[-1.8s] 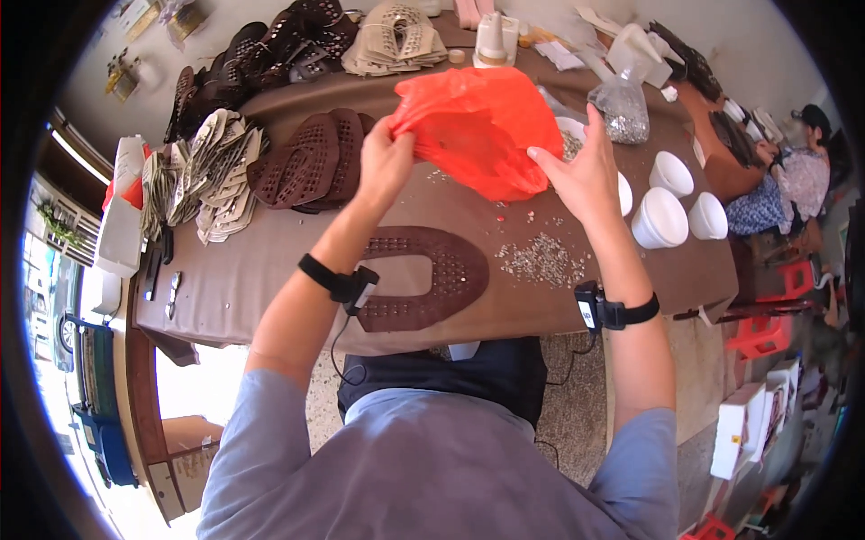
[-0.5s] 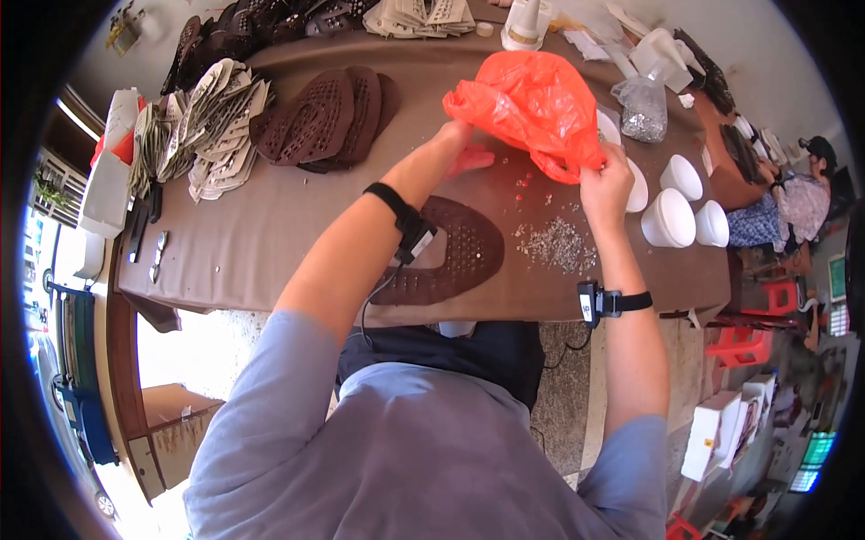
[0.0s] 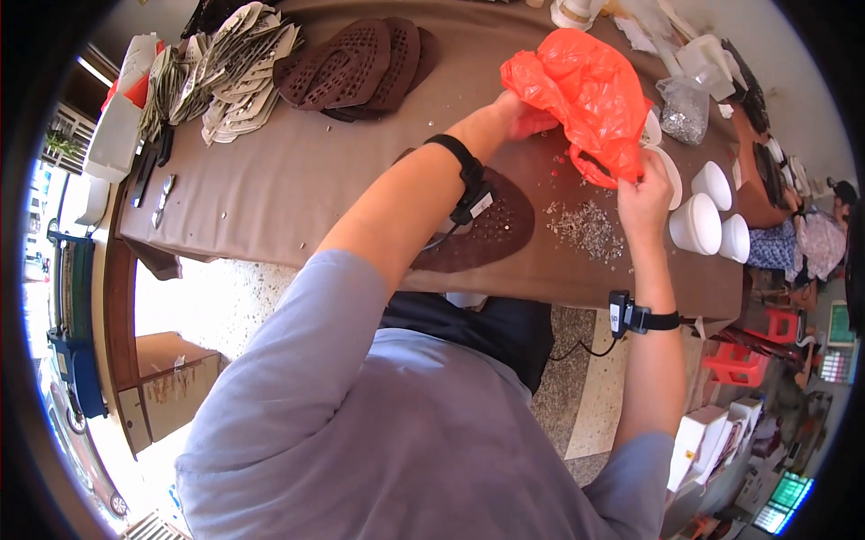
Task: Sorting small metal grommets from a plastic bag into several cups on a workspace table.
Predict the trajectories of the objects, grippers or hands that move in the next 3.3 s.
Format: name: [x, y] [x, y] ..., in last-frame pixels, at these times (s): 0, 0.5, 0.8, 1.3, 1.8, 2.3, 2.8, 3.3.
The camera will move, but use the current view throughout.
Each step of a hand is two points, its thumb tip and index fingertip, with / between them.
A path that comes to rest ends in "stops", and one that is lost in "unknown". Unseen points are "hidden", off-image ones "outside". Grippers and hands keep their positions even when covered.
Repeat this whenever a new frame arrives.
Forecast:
red plastic bag: [584, 100] [562, 123] [551, 122] [550, 125] [552, 128] [564, 120] [544, 114] [613, 95]
left hand: [555, 78]/[568, 88] [557, 83]/[575, 88] [556, 90]/[573, 95] [557, 99]/[573, 103] [558, 98]/[572, 100] [564, 93]/[576, 93] [546, 113]/[558, 110] [561, 107]/[566, 96]
right hand: [624, 164]/[629, 150] [582, 205]/[580, 190] [565, 202]/[566, 196] [549, 207]/[555, 202] [549, 205]/[555, 200] [571, 192]/[574, 189] [580, 186]/[579, 175] [654, 157]/[659, 148]

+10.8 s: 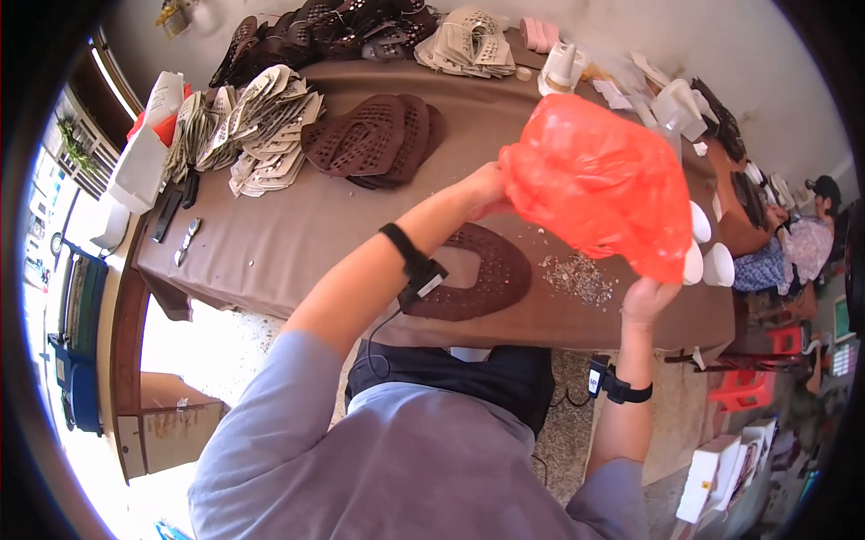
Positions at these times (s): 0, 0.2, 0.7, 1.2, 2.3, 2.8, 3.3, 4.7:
red plastic bag: [600, 182] [567, 212] [557, 221] [547, 210] [565, 202] [567, 198] [569, 189] [577, 207]
right hand: [653, 251]/[657, 228] [580, 289]/[605, 273] [560, 294]/[573, 287] [547, 280]/[569, 255] [565, 259]/[590, 245] [567, 257]/[597, 230] [581, 244]/[610, 218] [621, 253]/[617, 238]

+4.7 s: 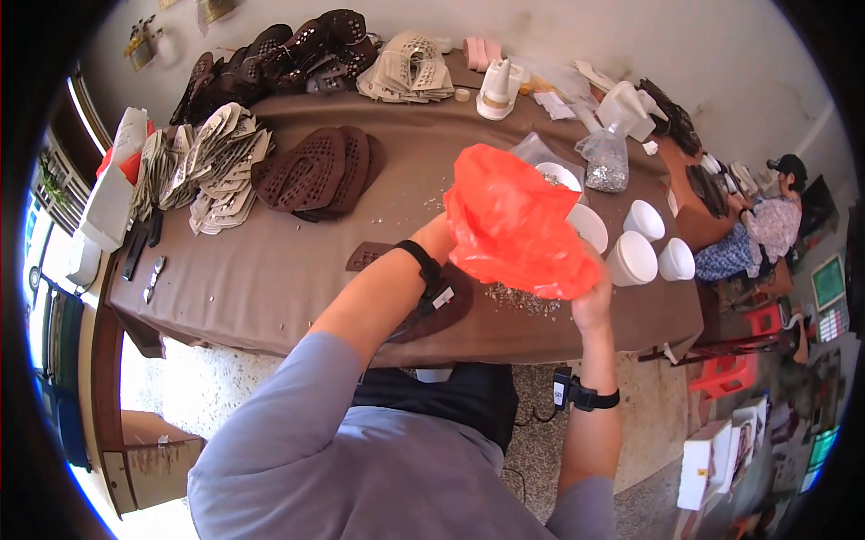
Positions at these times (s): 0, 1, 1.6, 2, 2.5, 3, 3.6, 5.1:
red plastic bag: [516, 223] [476, 249] [476, 248] [461, 256] [456, 254] [461, 251] [466, 249] [475, 253]
left hand: [494, 188]/[525, 195] [462, 212]/[491, 222] [462, 208]/[489, 221] [448, 208]/[474, 223] [445, 210]/[470, 225] [451, 210]/[477, 224] [443, 220]/[468, 232] [470, 218]/[495, 229]
right hand: [563, 263]/[559, 248] [534, 209]/[508, 205] [537, 209]/[510, 199] [507, 220]/[502, 216] [493, 214]/[511, 204] [503, 209]/[519, 205] [508, 210]/[520, 206] [517, 201]/[522, 203]

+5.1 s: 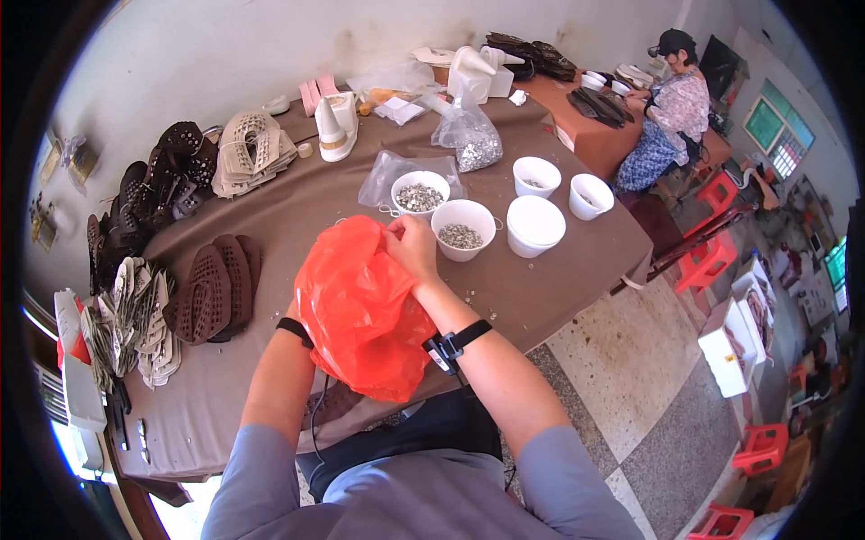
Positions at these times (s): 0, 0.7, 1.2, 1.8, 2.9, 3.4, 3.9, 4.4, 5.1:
red plastic bag: [364, 305] [370, 304] [376, 301] [383, 312] [376, 316] [370, 295] [414, 243] [409, 213] [392, 206]
left hand: [337, 281]/[364, 278] [340, 275]/[365, 271] [333, 268]/[357, 262] [363, 241]/[378, 240] [351, 247]/[362, 243] [316, 260]/[336, 248] [346, 206]/[368, 195] [347, 220]/[360, 218] [322, 226]/[343, 229]
right hand: [384, 231]/[391, 230] [406, 224]/[412, 226] [418, 216]/[419, 219] [415, 217]/[411, 219] [397, 257]/[403, 245] [418, 211]/[417, 221] [439, 200]/[447, 200] [473, 108]/[476, 105] [461, 114]/[468, 115]

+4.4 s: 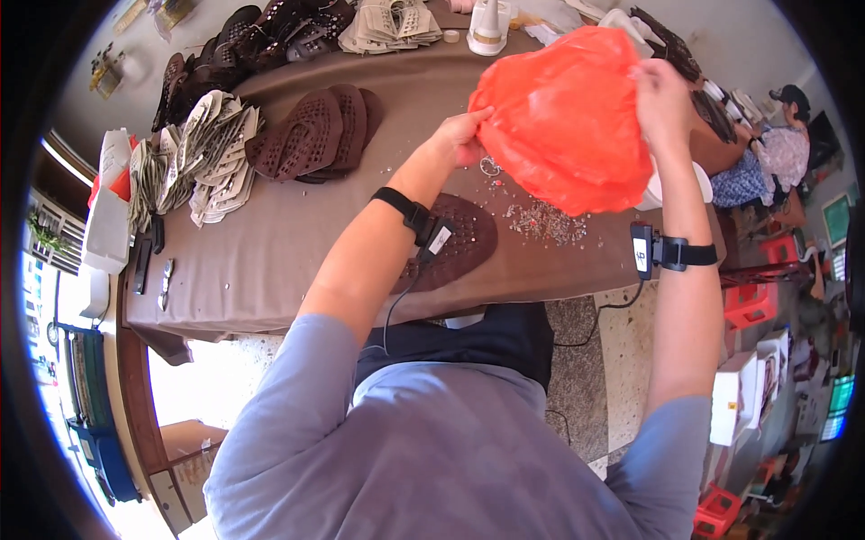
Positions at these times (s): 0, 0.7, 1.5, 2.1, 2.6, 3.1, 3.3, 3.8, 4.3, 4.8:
red plastic bag: [565, 121] [552, 109] [447, 175] [394, 194] [401, 237] [389, 218] [408, 204] [280, 222] [225, 269] [136, 225]
left hand: [493, 108]/[503, 111] [469, 103]/[484, 115] [457, 184]/[432, 120] [381, 198]/[373, 156] [434, 278]/[376, 175] [407, 223]/[409, 187] [418, 193]/[442, 184] [290, 211]/[286, 203] [203, 269]/[213, 251] [153, 240]/[163, 250]
right hand: [658, 62]/[658, 61] [645, 62]/[647, 65] [433, 112]/[433, 94] [428, 222]/[432, 187] [400, 237]/[386, 178] [366, 291]/[394, 192] [397, 234]/[423, 165] [402, 272]/[405, 193] [454, 278]/[437, 246] [462, 297]/[450, 267]

